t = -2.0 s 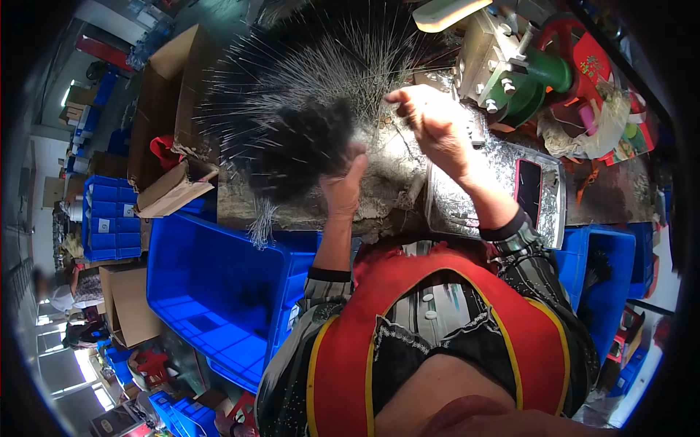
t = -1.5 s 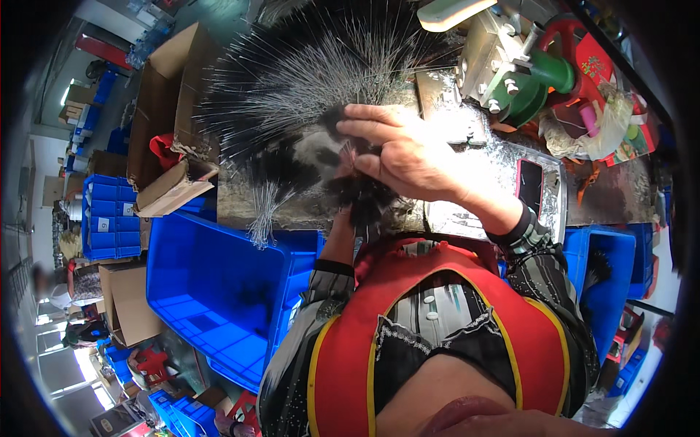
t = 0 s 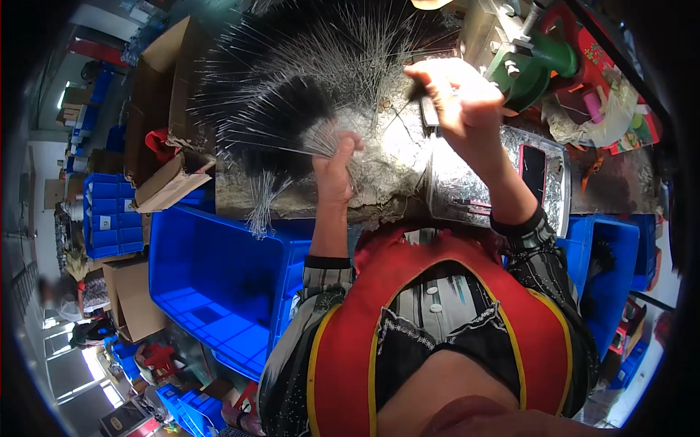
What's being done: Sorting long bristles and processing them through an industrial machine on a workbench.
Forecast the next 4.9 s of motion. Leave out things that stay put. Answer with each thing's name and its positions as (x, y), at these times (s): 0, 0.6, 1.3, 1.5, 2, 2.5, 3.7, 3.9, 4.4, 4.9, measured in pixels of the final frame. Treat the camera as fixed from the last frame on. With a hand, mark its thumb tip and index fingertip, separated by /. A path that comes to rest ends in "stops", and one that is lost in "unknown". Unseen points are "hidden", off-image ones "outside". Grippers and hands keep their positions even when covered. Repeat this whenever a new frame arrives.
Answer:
bundle of black wire-stem brushes: (301, 137) (361, 140) (362, 156) (295, 134) (285, 66) (271, 79) (271, 79) (266, 82) (276, 95) (317, 118)
left hand: (353, 139)/(351, 130) (385, 153)/(372, 134) (373, 160)/(364, 146) (355, 145)/(341, 132) (319, 77)/(310, 66) (303, 84)/(294, 73) (308, 88)/(297, 77) (305, 87)/(299, 78) (316, 96)/(301, 85) (369, 128)/(353, 110)
right hand: (429, 79)/(420, 74) (365, 136)/(358, 104) (351, 155)/(343, 144) (363, 43)/(356, 47) (336, 72)/(333, 70) (330, 66)/(329, 63) (305, 54)/(306, 54) (298, 60)/(298, 57) (355, 96)/(361, 97) (407, 137)/(413, 143)

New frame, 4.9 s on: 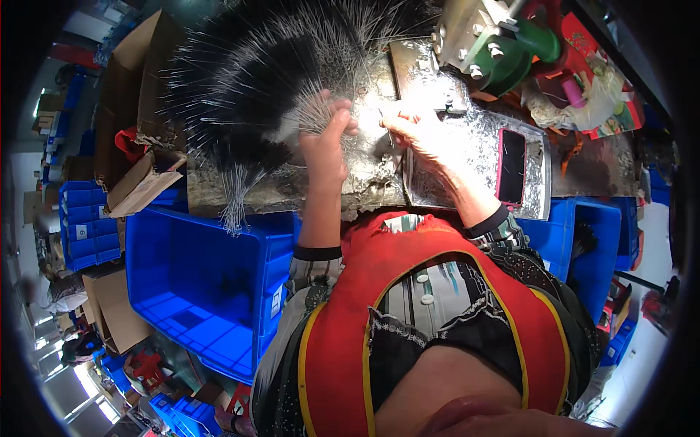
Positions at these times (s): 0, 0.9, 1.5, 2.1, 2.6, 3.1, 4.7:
bundle of black wire-stem brushes: (290, 104) (304, 98) (288, 119) (307, 110) (289, 124) (298, 110) (298, 107)
left hand: (344, 112)/(327, 94) (358, 114)/(342, 99) (343, 122)/(326, 108) (345, 129)/(339, 128) (333, 132)/(329, 134) (337, 129)/(322, 125) (337, 131)/(320, 121)
right hand: (384, 121)/(391, 127) (393, 119)/(394, 119) (391, 115)/(394, 116) (394, 113)/(397, 114) stops

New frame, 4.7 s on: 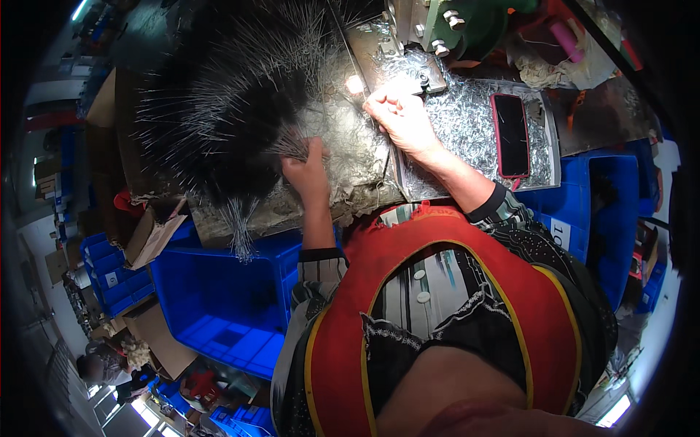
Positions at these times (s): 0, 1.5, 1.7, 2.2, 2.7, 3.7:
bundle of black wire-stem brushes: (271, 126) (271, 127) (270, 126) (258, 134) stops
right hand: (368, 105)/(370, 108) (373, 110)/(373, 113) (386, 116)/(384, 119) (425, 110)/(424, 112) (394, 103)/(397, 100) (394, 103)/(384, 93)

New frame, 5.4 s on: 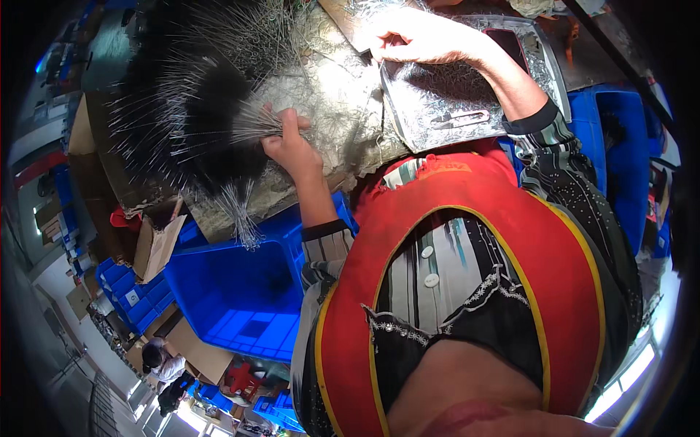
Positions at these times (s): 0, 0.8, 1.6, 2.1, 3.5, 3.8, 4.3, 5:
bundle of black wire-stem brushes: (237, 115) (236, 111) (236, 109) (252, 111) (302, 155) (260, 137) (282, 82) (321, 53)
cloth-wrapped machine crank wheel: (541, 5) (541, 5) (541, 5) (541, 5) (541, 5) (541, 5) (541, 5) outside
left hand: (291, 111)/(271, 103) (291, 112)/(273, 103) (289, 105)/(278, 100) (302, 112)/(295, 116) (281, 151)/(275, 142) (270, 120)/(266, 107) (280, 73)/(274, 53) (309, 35)/(300, 30)
right hand: (378, 41)/(354, 38) (383, 55)/(384, 50) (327, 32)/(321, 31) (311, 26)/(299, 4) (343, 165)/(339, 150) (361, 130)/(391, 114) (530, 41)/(532, 32) outside

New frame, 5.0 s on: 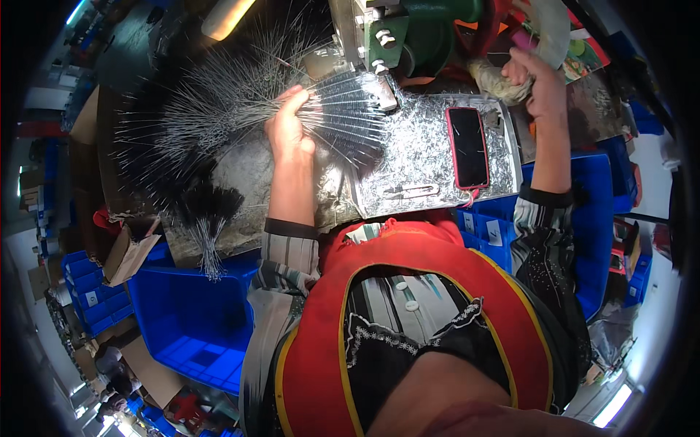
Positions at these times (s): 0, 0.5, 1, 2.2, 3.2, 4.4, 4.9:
left hand: (305, 93)/(298, 87) (306, 88)/(301, 82) (305, 95)/(306, 85) (305, 108)/(297, 90) (304, 97)/(294, 84) (303, 90)/(293, 82) (294, 93)/(288, 83)
right hand: (516, 49)/(526, 72) (528, 43)/(536, 66) (513, 54)/(516, 70) (523, 44)/(531, 65) (518, 47)/(526, 68) (519, 32)/(538, 61) (509, 51)/(514, 71)

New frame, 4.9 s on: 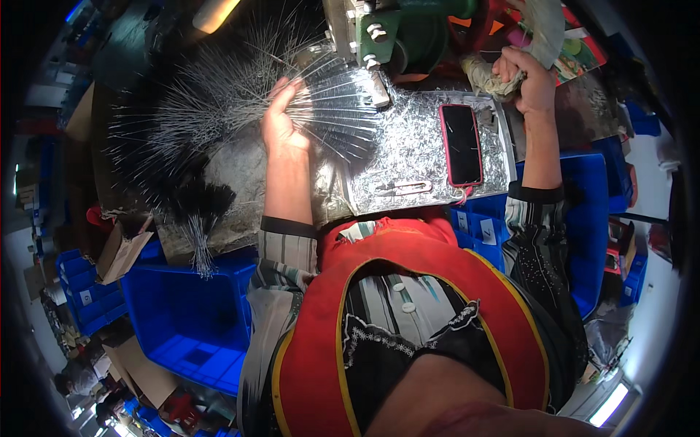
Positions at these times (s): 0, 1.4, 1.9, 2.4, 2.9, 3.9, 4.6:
right hand: (508, 49)/(512, 68) (511, 45)/(518, 65) (498, 58)/(499, 58) (510, 45)/(519, 66) (510, 48)/(517, 69) (521, 41)/(528, 62) (511, 47)/(519, 71)

